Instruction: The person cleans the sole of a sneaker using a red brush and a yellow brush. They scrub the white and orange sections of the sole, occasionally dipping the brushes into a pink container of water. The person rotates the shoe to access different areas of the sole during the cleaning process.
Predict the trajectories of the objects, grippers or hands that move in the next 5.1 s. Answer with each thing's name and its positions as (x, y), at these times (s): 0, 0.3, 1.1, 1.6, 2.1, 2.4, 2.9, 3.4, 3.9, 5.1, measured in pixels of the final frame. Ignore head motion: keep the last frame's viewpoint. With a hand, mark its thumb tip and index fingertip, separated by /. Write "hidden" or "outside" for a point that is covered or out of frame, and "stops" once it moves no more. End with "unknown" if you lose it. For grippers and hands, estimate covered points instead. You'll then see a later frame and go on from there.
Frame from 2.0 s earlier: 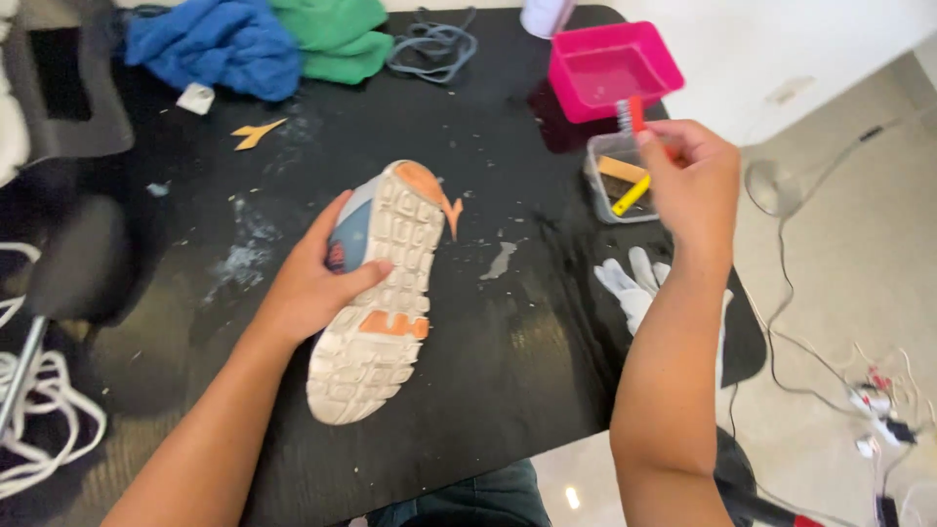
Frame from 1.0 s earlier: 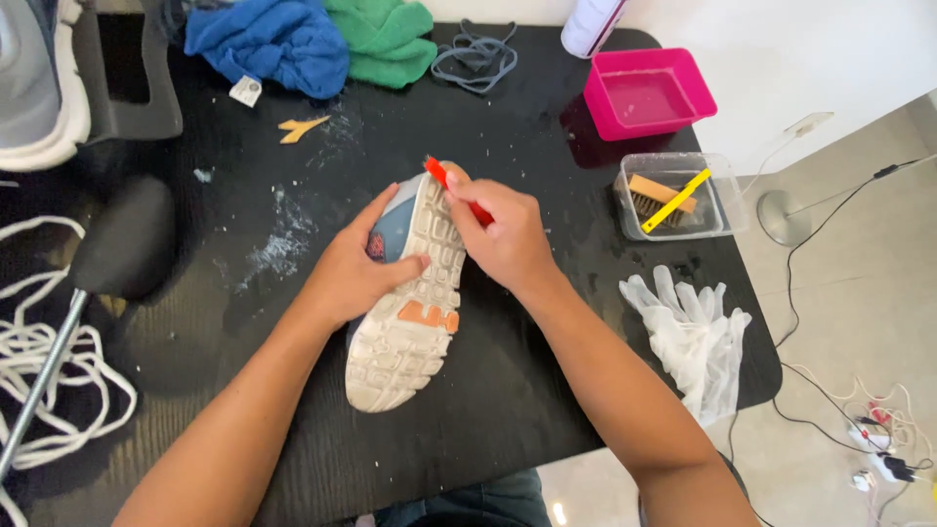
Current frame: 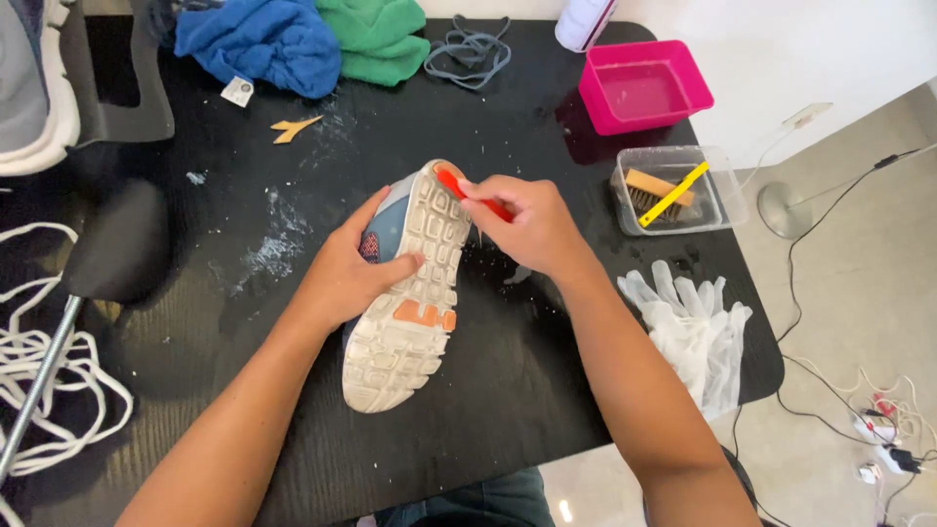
red brush: (477, 196) (502, 214) (496, 208) (491, 210) (494, 215) (481, 203) (484, 204) (493, 213) (504, 217) (487, 213)
right hand: (468, 204)/(460, 196) (501, 224)/(492, 219) (481, 219)/(477, 212) (482, 216)/(482, 219) (486, 221)/(486, 216) (468, 209)/(467, 200) (467, 211)/(467, 203) (481, 220)/(478, 215) (496, 223)/(492, 223) (476, 220)/(473, 215)

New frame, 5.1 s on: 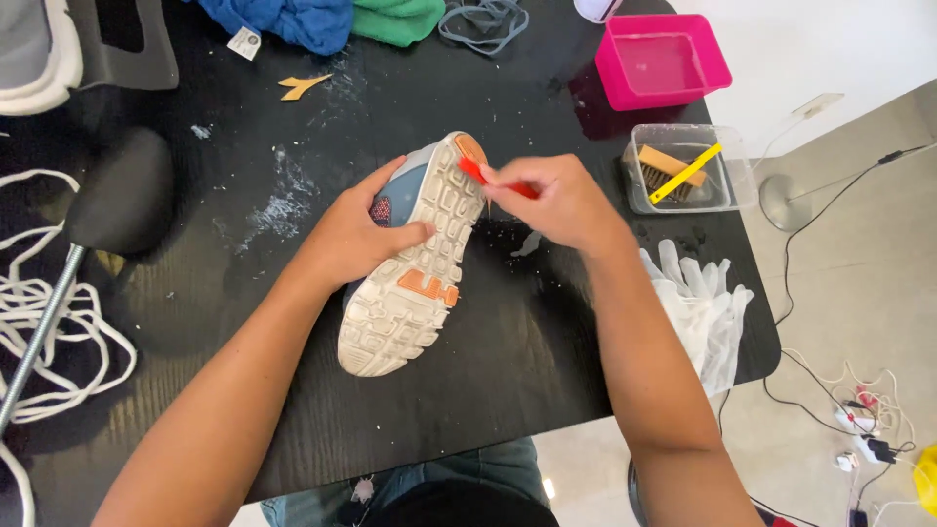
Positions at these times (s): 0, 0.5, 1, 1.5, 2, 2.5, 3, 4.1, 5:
blue sneaker with white and orange sole: (414, 255) (414, 255) (414, 253) (414, 253) (417, 257) (409, 269) (411, 269) (406, 268) (440, 236)
red brush: (501, 181) (497, 186) (490, 183) (482, 167) (494, 184) (501, 176) (503, 193) (488, 183) (724, 182)
left hand: (434, 238)/(404, 164) (436, 237)/(404, 162) (435, 238)/(404, 162) (437, 237)/(405, 163) (446, 235)/(377, 154) (428, 251)/(358, 214) (438, 250)/(370, 215) (414, 251)/(355, 179) (401, 349)/(423, 244)
right hand: (489, 189)/(486, 184) (483, 196)/(481, 188) (473, 190)/(475, 190) (463, 167)/(461, 177) (475, 183)/(473, 183) (487, 182)/(482, 183) (485, 197)/(488, 199) (475, 192)/(472, 188) (746, 206)/(725, 205)

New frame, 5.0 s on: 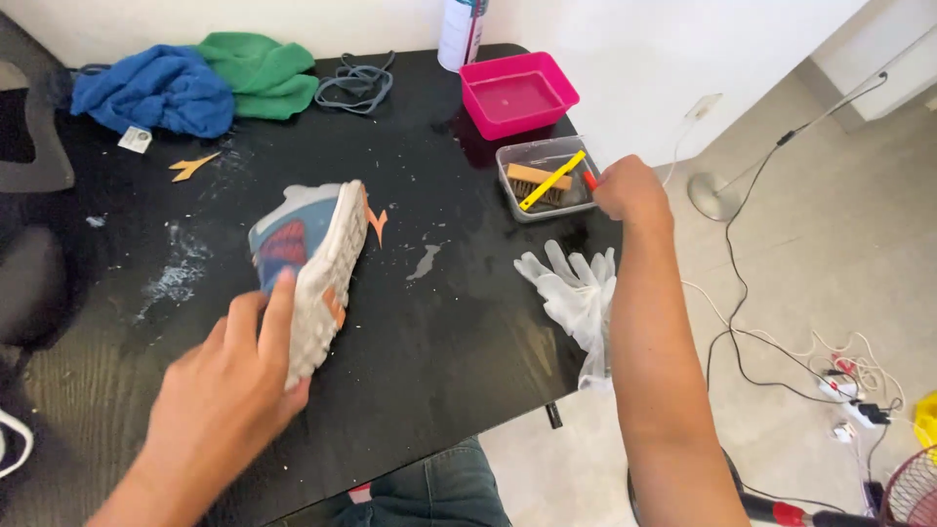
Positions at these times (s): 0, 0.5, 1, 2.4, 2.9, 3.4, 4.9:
blue sneaker with white and orange sole: (310, 271) (275, 256) (280, 212) (314, 225) (310, 215) (309, 213) (298, 211)
red brush: (591, 181) (512, 147) (389, 184) (331, 198) (340, 188) (347, 203) (314, 239)
left hand: (294, 385)/(285, 279) (286, 344)/(241, 233) (232, 275)/(196, 205) (313, 306)/(241, 217) (310, 303)/(253, 215) (304, 304)/(245, 216) (287, 305)/(226, 230)
right hand: (614, 198)/(599, 201) (538, 153)/(523, 153) (381, 181)/(384, 159) (371, 216)/(365, 212) (369, 206)/(375, 208) (367, 212)/(369, 213) (330, 250)/(355, 256)

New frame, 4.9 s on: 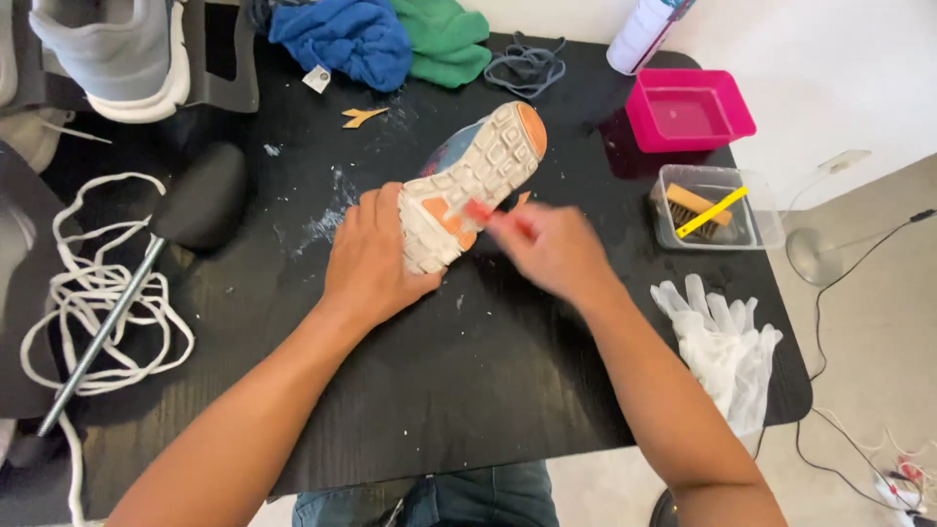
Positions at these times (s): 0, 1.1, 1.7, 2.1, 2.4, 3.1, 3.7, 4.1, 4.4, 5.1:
red brush: (501, 221) (545, 198) (807, 206) (778, 229) stops
yellow brush: (712, 212) (712, 212) (712, 212) (712, 212) (718, 216) (734, 204) (538, 179) (557, 167) (492, 218) (500, 227)
right hand: (489, 231)/(506, 242) (515, 209)/(524, 235) (759, 234)/(765, 228) (744, 187)/(740, 206) (711, 211)/(730, 209) (753, 216)/(739, 214) (557, 207)/(551, 206) (570, 189)/(558, 210) (511, 233)/(513, 261) (513, 232)/(521, 277)

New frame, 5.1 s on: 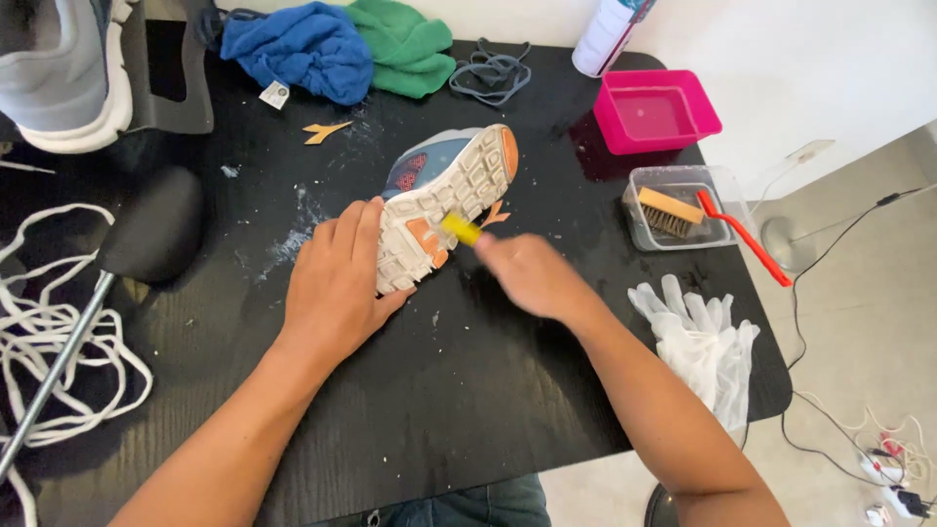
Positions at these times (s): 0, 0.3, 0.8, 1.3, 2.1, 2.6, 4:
blue sneaker with white and orange sole: (442, 202) (435, 172) (465, 173) (431, 202) (438, 208) stops
yellow brush: (471, 234) (516, 177) (574, 193) (501, 212) (503, 195) (515, 184) (708, 197)
left hand: (400, 288)/(376, 200) (381, 267)/(383, 199) (397, 263)/(361, 214) (394, 296)/(373, 187) (399, 302)/(409, 214) (401, 306)/(411, 220) (396, 311)/(404, 224)
right hand: (486, 239)/(497, 283) (530, 195)/(527, 230) (582, 209)/(565, 230) (505, 215)/(510, 196) (499, 212)/(496, 211) (512, 203)/(505, 203) (734, 215)/(713, 204)

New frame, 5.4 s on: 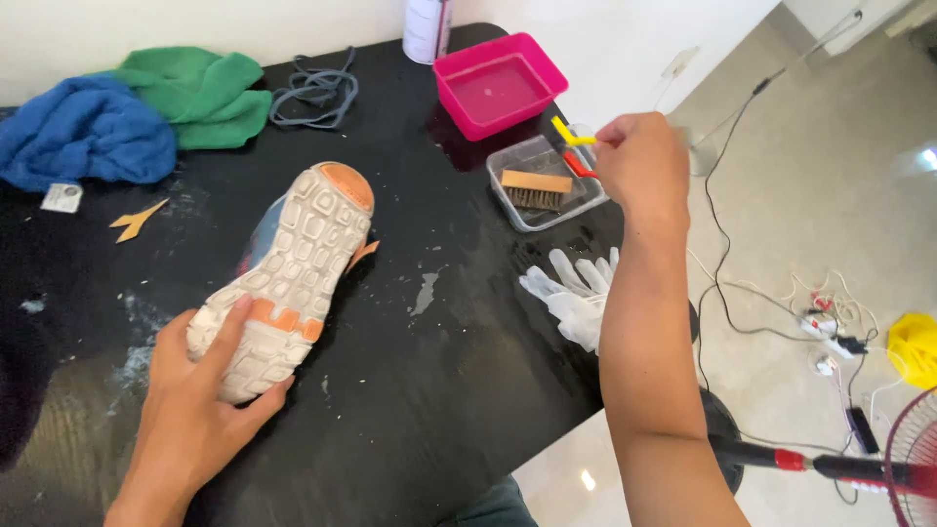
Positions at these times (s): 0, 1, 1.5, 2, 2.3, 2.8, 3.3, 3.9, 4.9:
yellow brush: (580, 138) (492, 73) (365, 175) (315, 261) (292, 300) (342, 219) (373, 192) (296, 323) (302, 270)
left hand: (279, 393)/(246, 305) (273, 397)/(241, 309) (286, 383)/(235, 293) (284, 388)/(208, 294) (281, 384)/(209, 297) (283, 383)/(215, 297) (282, 386)/(220, 297) (282, 386)/(213, 301) (284, 375)/(205, 294)
right hand: (607, 150)/(595, 148) (514, 81)/(502, 83) (401, 187)/(381, 169) (342, 284)/(343, 279) (318, 325)/(318, 318) (356, 241)/(358, 238) (373, 208)/(373, 204) (315, 336)/(318, 337) (323, 290)/(327, 286)

